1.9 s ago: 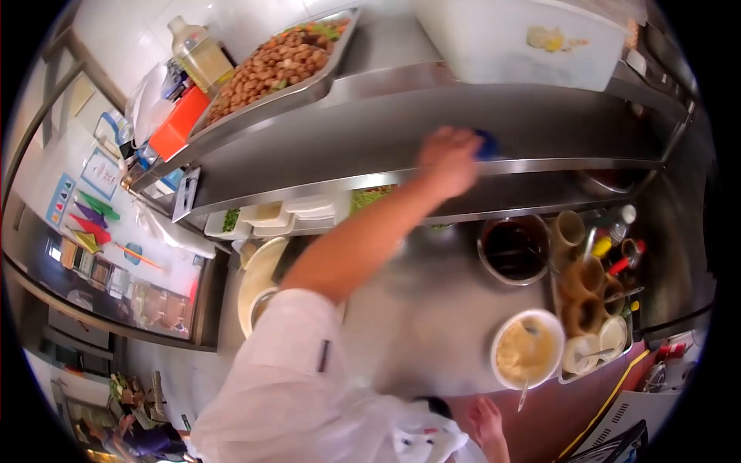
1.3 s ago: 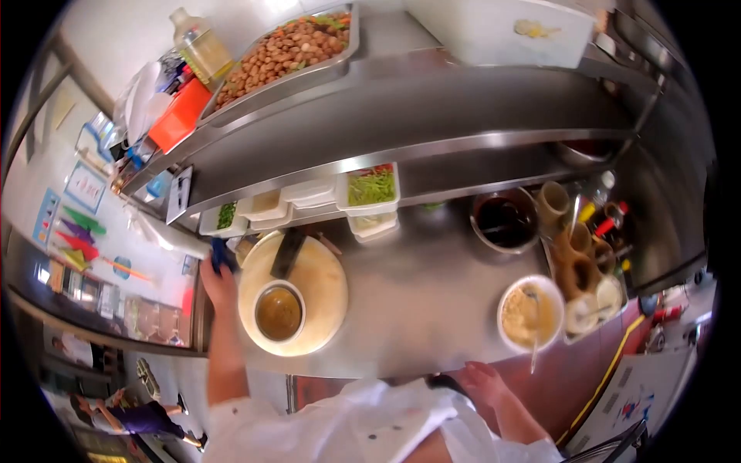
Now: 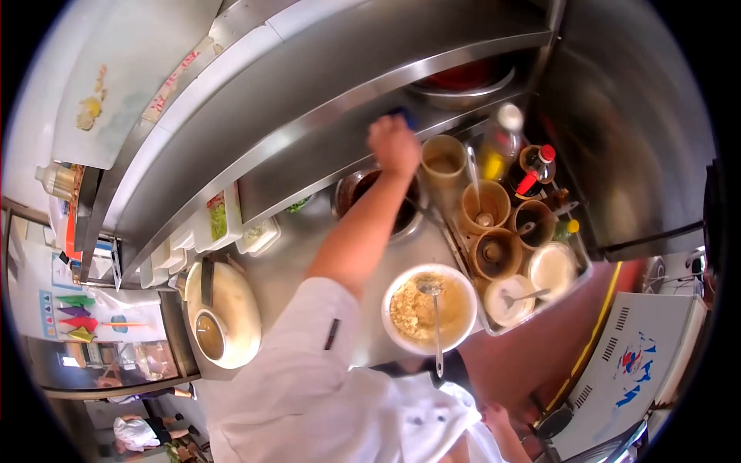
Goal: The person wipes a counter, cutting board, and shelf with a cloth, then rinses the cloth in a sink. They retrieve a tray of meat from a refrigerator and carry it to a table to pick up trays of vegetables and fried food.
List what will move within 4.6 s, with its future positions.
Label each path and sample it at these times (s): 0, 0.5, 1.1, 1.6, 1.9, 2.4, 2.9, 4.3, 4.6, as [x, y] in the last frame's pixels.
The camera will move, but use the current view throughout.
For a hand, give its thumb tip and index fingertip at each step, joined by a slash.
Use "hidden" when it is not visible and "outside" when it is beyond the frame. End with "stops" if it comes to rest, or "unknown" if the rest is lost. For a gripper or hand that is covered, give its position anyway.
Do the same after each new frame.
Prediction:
blue cloth: [401, 118] hidden hidden [349, 220] [245, 345] [219, 355] [457, 442] outside hidden
left hand: [406, 133]/[400, 121] [249, 157]/[242, 156] [278, 137]/[272, 127] [336, 228]/[343, 211] [238, 347]/[239, 337] [205, 354]/[219, 341] [462, 443]/[464, 438] outside unknown
right hand: [484, 405]/[482, 408] [484, 406]/[482, 406] [494, 413]/[493, 414] [500, 388]/[498, 385] [483, 392]/[482, 393] [437, 439]/[439, 437] outside outside outside

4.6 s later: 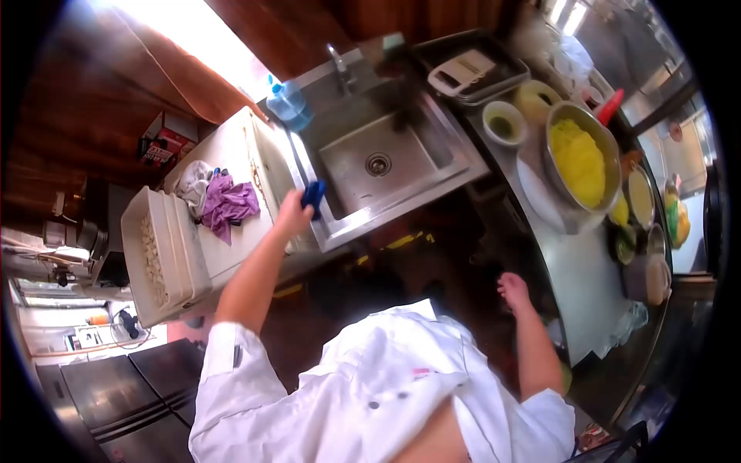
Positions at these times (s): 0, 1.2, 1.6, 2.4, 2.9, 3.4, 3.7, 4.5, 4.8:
blue cloth: [314, 197] [469, 150] [417, 100] [375, 128] [361, 131] [376, 108] [362, 100] [365, 110] [360, 105]
left hand: [307, 207]/[307, 197] [473, 161]/[464, 154] [416, 107]/[404, 99] [373, 124]/[375, 115] [353, 117]/[355, 118] [366, 91]/[365, 88] [352, 113]/[345, 111] [358, 98]/[356, 99] [346, 94]/[353, 98]
right hand: [502, 282]/[499, 281] [530, 321]/[528, 321] [511, 349]/[510, 350] [396, 158]/[396, 161] [357, 106]/[353, 108] [372, 98]/[373, 92] [364, 86]/[362, 86] [340, 87]/[339, 93] [374, 83]/[374, 89]

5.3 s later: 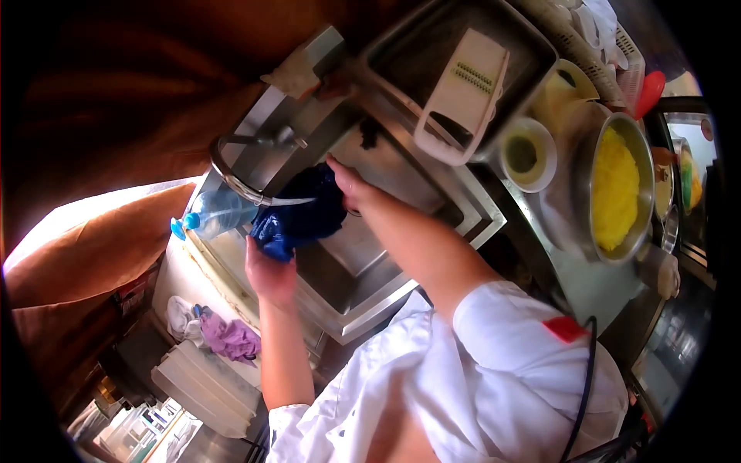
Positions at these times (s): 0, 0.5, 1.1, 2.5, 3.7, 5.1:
blue cloth: [299, 213] [300, 224] [320, 194] [348, 176] [335, 193] [320, 186]
left hand: [250, 239]/[263, 222] [246, 257]/[261, 236] [297, 206]/[307, 195] [299, 205]/[323, 196] [328, 182]/[329, 178] [300, 186]/[314, 177]
right hand: [328, 154]/[311, 170] [328, 152]/[324, 159] [313, 190]/[299, 198] [288, 182]/[298, 200] [338, 167]/[346, 177] [297, 202]/[301, 202]

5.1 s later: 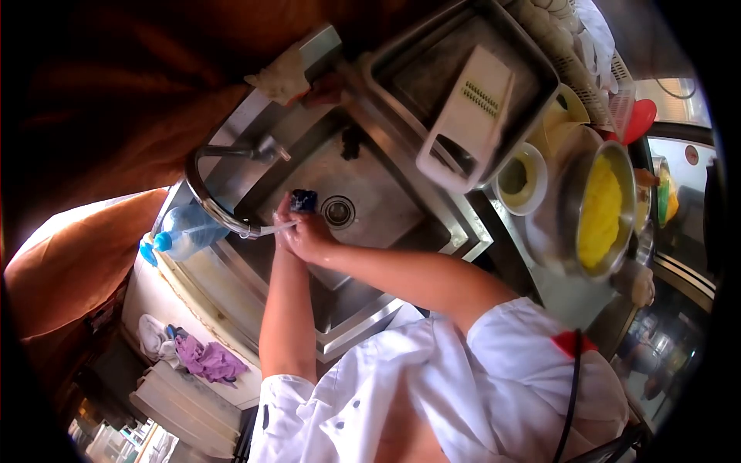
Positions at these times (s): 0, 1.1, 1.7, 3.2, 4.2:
blue cloth: [303, 203] [294, 206] [307, 210] [296, 243] [329, 291]
left hand: [280, 201]/[295, 191] [285, 203]/[292, 191] [286, 208]/[303, 196] [304, 241]/[321, 232] [332, 324]/[318, 308]
right hand: [279, 222]/[282, 220] [289, 202]/[287, 201] [319, 183]/[306, 189] [304, 239]/[312, 244] [283, 183]/[306, 206]

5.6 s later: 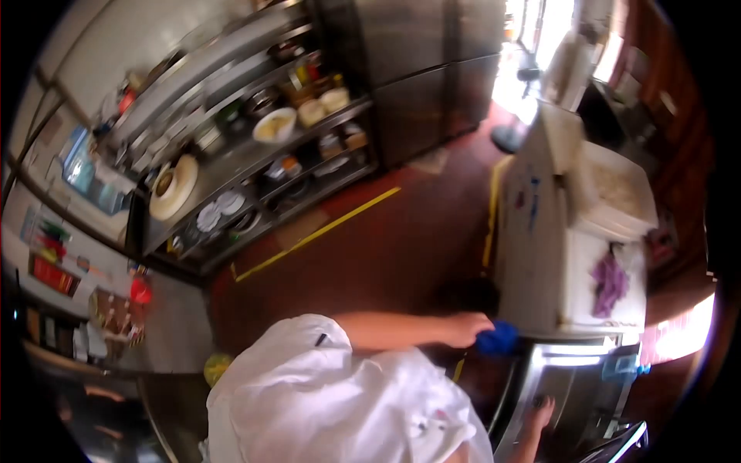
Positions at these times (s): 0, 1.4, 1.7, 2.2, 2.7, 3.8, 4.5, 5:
blue cloth: [497, 338] [216, 167] [216, 167] [216, 167] [216, 167] [216, 167] hidden hidden
left hand: [472, 335]/[492, 327] [190, 272]/[195, 280] [151, 223]/[152, 225] [148, 226]/[149, 230] [146, 203]/[147, 204] [180, 280]/[183, 284] [360, 343]/[367, 339] [328, 357]/[333, 354]
right hand: [535, 405]/[546, 397] [218, 177]/[222, 179] [210, 169]/[212, 168] [193, 140]/[196, 145] [200, 170]/[210, 167] [195, 204]/[199, 205] [225, 248]/[225, 247] [222, 380]/[223, 377]

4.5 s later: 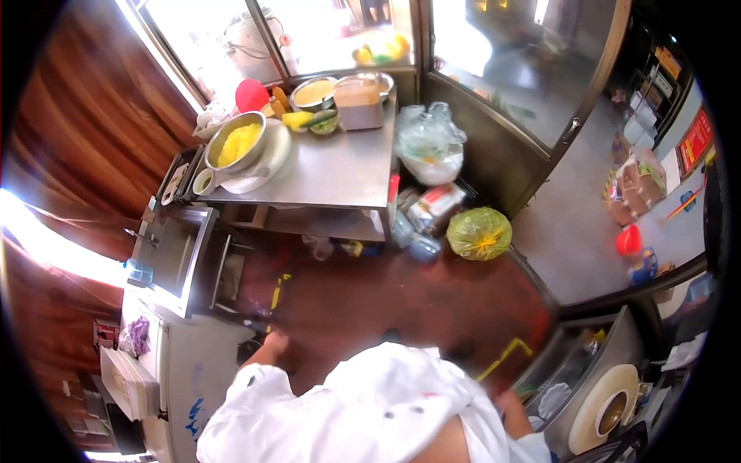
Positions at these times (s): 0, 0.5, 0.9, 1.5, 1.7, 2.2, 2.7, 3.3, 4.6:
small brown bottle with tan cap: [278, 109] [278, 109] [278, 109] [276, 106] [271, 99] [321, 149] [321, 148] [321, 148] hidden
left hand: [287, 337]/[287, 340] [295, 325]/[297, 327] [279, 208]/[277, 208] [285, 104]/[273, 111] [278, 96]/[269, 102] [321, 152]/[319, 141] [283, 94]/[270, 99] [277, 86]/[277, 80] [415, 280]/[412, 273]
right hand: [497, 393]/[499, 393] [428, 249]/[432, 251] [347, 177]/[351, 179] [364, 261]/[364, 263] [360, 292]/[358, 295] [380, 242]/[378, 243] [359, 300]/[357, 301] [350, 281]/[349, 286] [343, 438]/[345, 434]

